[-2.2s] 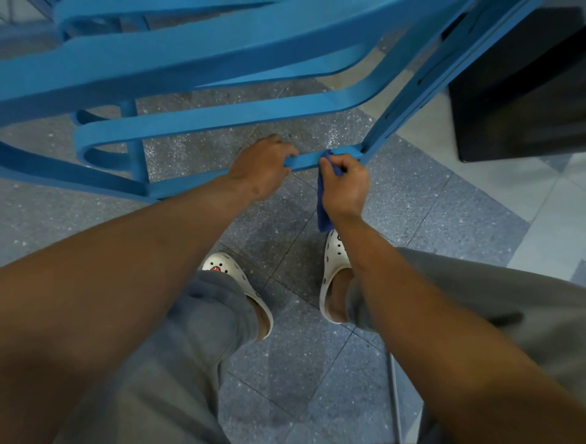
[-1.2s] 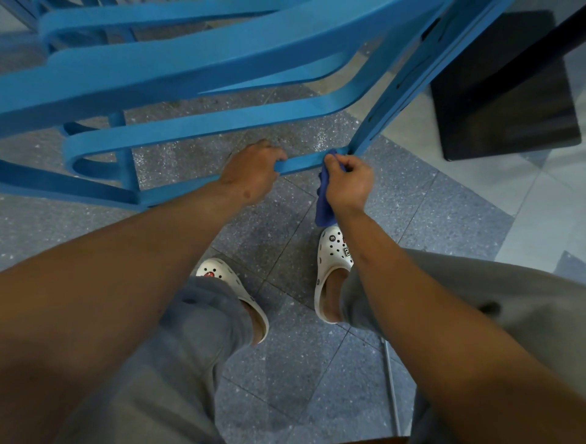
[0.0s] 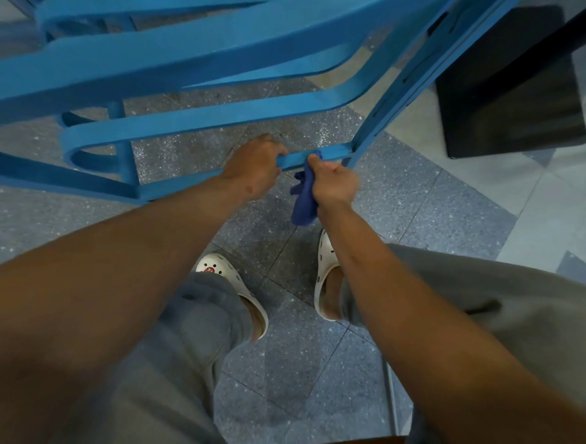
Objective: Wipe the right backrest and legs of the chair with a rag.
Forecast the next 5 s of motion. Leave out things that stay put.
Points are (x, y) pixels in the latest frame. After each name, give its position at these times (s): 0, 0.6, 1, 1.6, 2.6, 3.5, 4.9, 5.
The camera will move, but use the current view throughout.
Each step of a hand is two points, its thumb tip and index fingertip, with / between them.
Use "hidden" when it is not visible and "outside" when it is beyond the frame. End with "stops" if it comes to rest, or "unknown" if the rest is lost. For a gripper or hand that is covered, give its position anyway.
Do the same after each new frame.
dark blue rag: (305, 194) (336, 196) (311, 183) (324, 177) (325, 178) (334, 210) (344, 177) (344, 179)
left hand: (279, 165)/(285, 149) (277, 166)/(283, 151) (276, 166)/(282, 153) (269, 166)/(263, 163) (277, 166)/(274, 157) (307, 158)/(307, 152) (355, 141)/(346, 155) (357, 147)/(347, 154)
right hand: (312, 159)/(307, 172) (353, 168)/(347, 179) (324, 165)/(329, 162) (333, 150)/(337, 149) (333, 156)/(348, 139) (345, 174)/(334, 182) (369, 148)/(370, 139) (367, 148)/(369, 138)

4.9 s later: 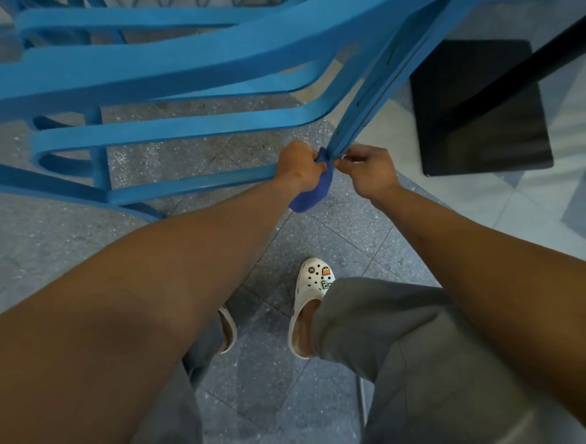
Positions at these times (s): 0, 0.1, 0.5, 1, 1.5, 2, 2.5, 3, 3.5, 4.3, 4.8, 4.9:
dark blue rag: (314, 189) (314, 191) (316, 191) (322, 177) (327, 174) (334, 158) (336, 143) (357, 124) (366, 108) (391, 102) (414, 89) (408, 91)
left hand: (325, 156)/(316, 168) (326, 162)/(318, 167) (325, 159)/(320, 165) (329, 147)/(324, 156) (335, 144)/(331, 150) (345, 130)/(343, 130) (347, 116)/(346, 111) (357, 112)/(356, 105) (359, 104)/(363, 89) (380, 97)/(383, 50) (390, 95)/(400, 29) (383, 94)/(391, 30)
right hand: (337, 163)/(340, 154) (336, 162)/(339, 153) (337, 159)/(340, 152) (340, 158)/(345, 156) (345, 162)/(345, 156) (399, 116)/(402, 102) (400, 86)/(392, 90) (399, 87)/(391, 88) (399, 86)/(392, 88) (402, 82)/(391, 87) stops

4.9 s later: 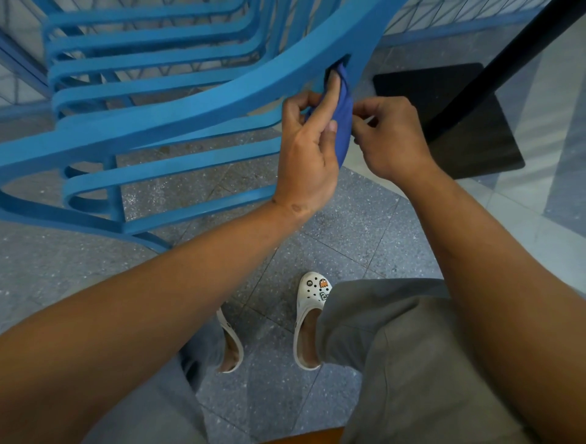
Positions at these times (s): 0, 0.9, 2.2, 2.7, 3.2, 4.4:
dark blue rag: (342, 117) (319, 194) (369, 143) (364, 130) (355, 132) (349, 147)
left hand: (325, 121)/(322, 78) (312, 189)/(330, 161) (311, 68)/(304, 28) (316, 72)/(307, 39) stops
right hand: (344, 111)/(336, 116) (337, 170)/(321, 182) (355, 115)/(356, 107) (340, 105)/(350, 104) (335, 107)/(347, 107) (330, 128)/(338, 131)

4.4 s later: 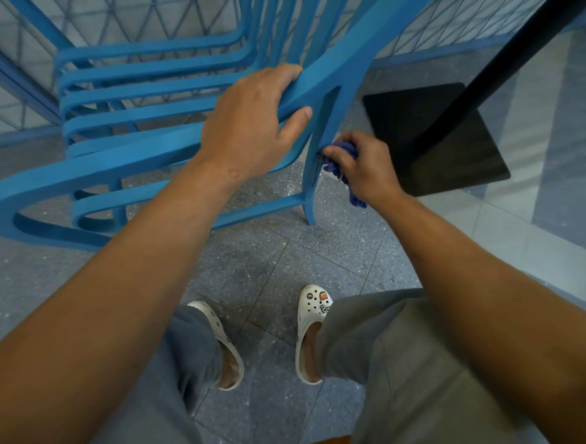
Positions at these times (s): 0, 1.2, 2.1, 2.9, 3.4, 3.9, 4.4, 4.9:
dark blue rag: (342, 165) (347, 179) (319, 178) (319, 186) (315, 209) (313, 212) (310, 206) (318, 145)
left hand: (308, 103)/(301, 77) (314, 103)/(292, 97) (277, 109)/(262, 90) (277, 102)/(262, 85) (278, 103)/(259, 86) (279, 102)/(260, 86) (280, 102)/(263, 88) (278, 98)/(267, 88)
right hand: (324, 148)/(332, 151) (333, 134)/(338, 137) (295, 163)/(313, 158) (295, 171)/(309, 168) (290, 188)/(302, 188) (292, 193)/(304, 193) (294, 183)/(307, 181) (322, 94)/(340, 102)

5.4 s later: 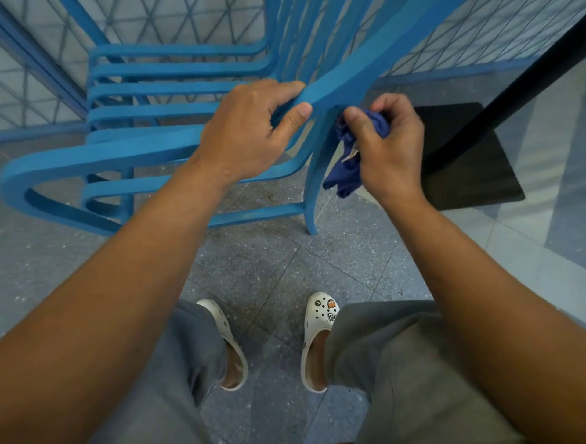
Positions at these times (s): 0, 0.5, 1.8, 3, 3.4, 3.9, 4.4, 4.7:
dark blue rag: (350, 154) (339, 148) (375, 89) (502, 53) (472, 93) (427, 133) (428, 76) (429, 62)
left hand: (308, 102)/(301, 108) (307, 99)/(302, 110) (298, 119)/(295, 99) outside (436, 22)/outside (335, 23)/outside (326, 45)/outside (336, 48)/outside
right hand: (349, 118)/(369, 120) (347, 99)/(367, 108) (367, 72)/(373, 50) outside outside (414, 41)/outside outside outside

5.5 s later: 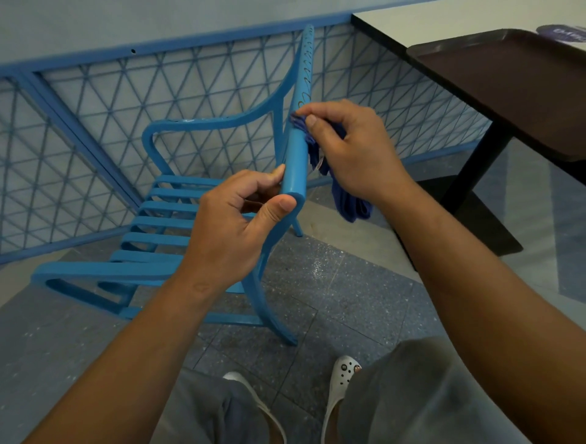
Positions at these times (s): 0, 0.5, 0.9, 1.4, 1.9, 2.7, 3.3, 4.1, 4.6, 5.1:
dark blue rag: (336, 174) (329, 197) (317, 166) (320, 172) (333, 156) (334, 163) (332, 156) (328, 125) (331, 138) (322, 212)
left hand: (292, 192)/(287, 166) (291, 149)/(292, 140) (292, 146)/(293, 125) (287, 152)/(292, 135) (286, 173)/(293, 164) (271, 154)/(271, 150) (260, 109)/(277, 118) (299, 129)/(307, 126) (288, 142)/(297, 143) (255, 142)/(267, 140)
right hand: (309, 116)/(295, 111) (306, 142)/(301, 148) (321, 112)/(311, 110) (314, 114)/(301, 115) (293, 106)/(287, 118) (298, 106)/(288, 115) (292, 99)/(294, 105) (298, 69)/(295, 81) (290, 87)/(288, 98) (287, 167)/(282, 176)

